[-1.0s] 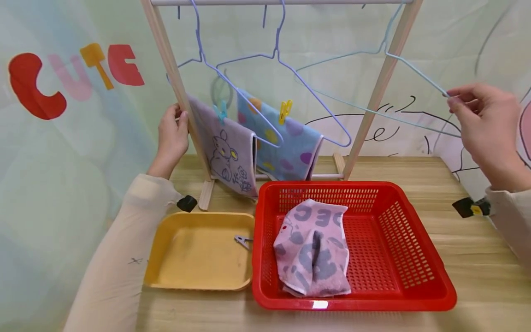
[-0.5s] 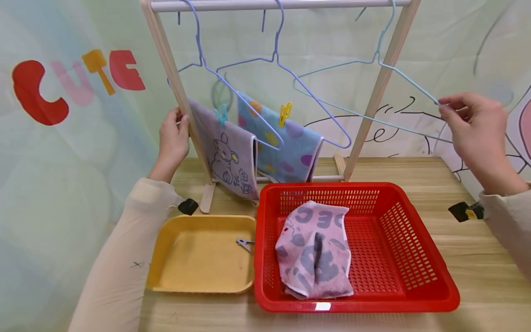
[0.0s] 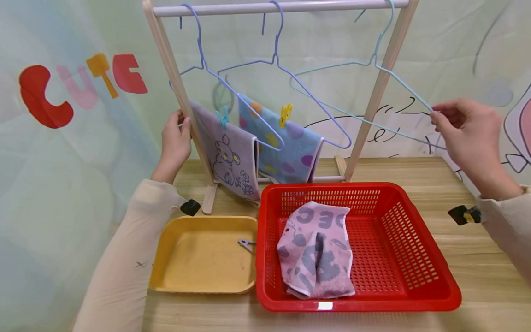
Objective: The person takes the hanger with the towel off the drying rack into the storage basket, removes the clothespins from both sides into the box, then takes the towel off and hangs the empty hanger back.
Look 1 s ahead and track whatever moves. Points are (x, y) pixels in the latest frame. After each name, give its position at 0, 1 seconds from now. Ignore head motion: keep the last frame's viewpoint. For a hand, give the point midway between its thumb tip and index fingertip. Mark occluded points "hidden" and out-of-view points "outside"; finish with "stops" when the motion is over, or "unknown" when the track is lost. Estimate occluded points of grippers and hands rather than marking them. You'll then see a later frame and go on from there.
right hand: (420, 112) (420, 100)

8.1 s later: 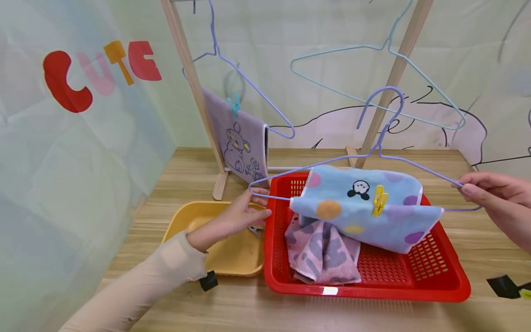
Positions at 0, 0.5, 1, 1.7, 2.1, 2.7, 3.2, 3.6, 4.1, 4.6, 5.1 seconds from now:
purple wire hanger: (376, 152) (367, 179) (374, 167) (352, 169) (346, 170) (342, 179) stops
blue polka-dot towel: (366, 208) (358, 212) (360, 225) (354, 229) stops
yellow clothespin: (379, 201) (370, 217) (375, 214) (364, 218) stops
left hand: (259, 203) (259, 206) (259, 205) (259, 205) (259, 205) (258, 205) (258, 205) (259, 205) (257, 204) (263, 196) (298, 190)
right hand: (445, 187) (436, 204) (440, 201) (412, 202) (404, 202) (401, 208) stops

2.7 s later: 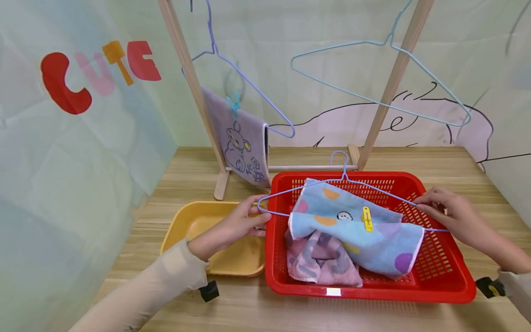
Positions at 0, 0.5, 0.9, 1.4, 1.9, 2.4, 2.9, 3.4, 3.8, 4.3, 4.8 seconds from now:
left hand: (259, 205) (259, 206) (260, 205) (258, 204) (263, 196) (299, 190) (339, 195) (357, 207) (360, 212) (364, 209) (364, 215)

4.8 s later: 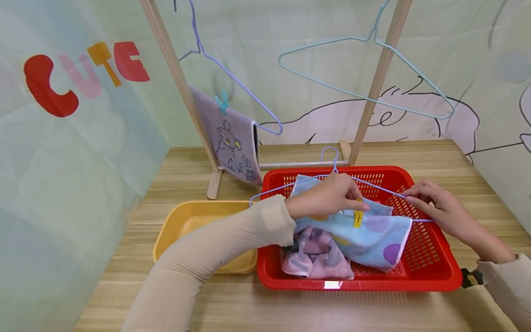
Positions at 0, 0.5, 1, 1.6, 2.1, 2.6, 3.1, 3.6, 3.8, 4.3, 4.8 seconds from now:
yellow clothespin: (358, 218) (357, 215) (355, 212) (352, 206) (345, 199) (327, 195) (307, 190) (280, 189) (267, 188) (238, 196) (230, 211)
left hand: (354, 209) (355, 205) (353, 202) (348, 199) (339, 193) (322, 188) (303, 183) (277, 181) (265, 181) (237, 187) (228, 205)

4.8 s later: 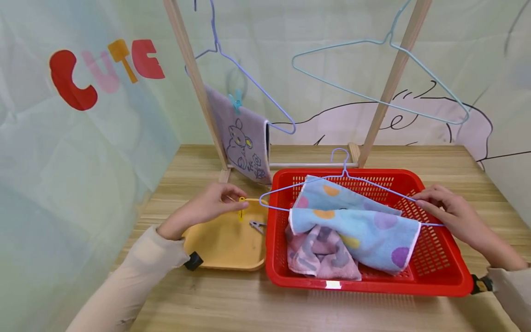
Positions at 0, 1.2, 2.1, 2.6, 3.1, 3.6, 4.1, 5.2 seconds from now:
purple wire hanger: (345, 175) (345, 175) (345, 174) (344, 175) (345, 175) (345, 174) (344, 174) (354, 165)
blue polka-dot towel: (354, 225) (354, 225) (354, 225) (354, 225) (354, 225) (357, 225) (356, 225) (370, 221)
yellow clothespin: (241, 207) (251, 237) stops
left hand: (238, 202) (248, 202) (309, 199) (337, 205) (347, 212) (343, 213) (344, 213) (353, 202)

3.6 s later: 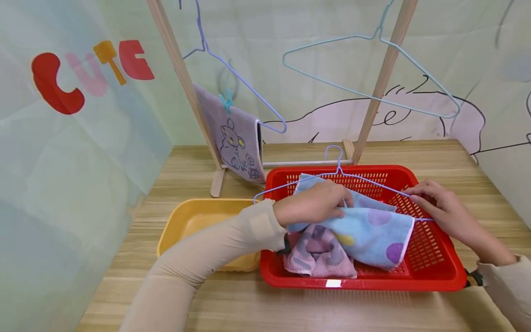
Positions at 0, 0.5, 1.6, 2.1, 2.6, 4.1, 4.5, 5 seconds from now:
purple wire hanger: (339, 172) (338, 172) (347, 162) (355, 150) (364, 137) (391, 129) (391, 127) (381, 130)
blue polka-dot towel: (351, 223) (351, 223) (364, 219) (368, 207) (366, 195) (366, 186) (365, 197) (358, 236)
left hand: (337, 211) (339, 211) (347, 200) (353, 174) (353, 151) (362, 134) (361, 151) (347, 201)
right hand: (395, 197) (395, 199) (403, 197) (412, 189) (421, 188) (447, 178) (448, 177) (441, 178)

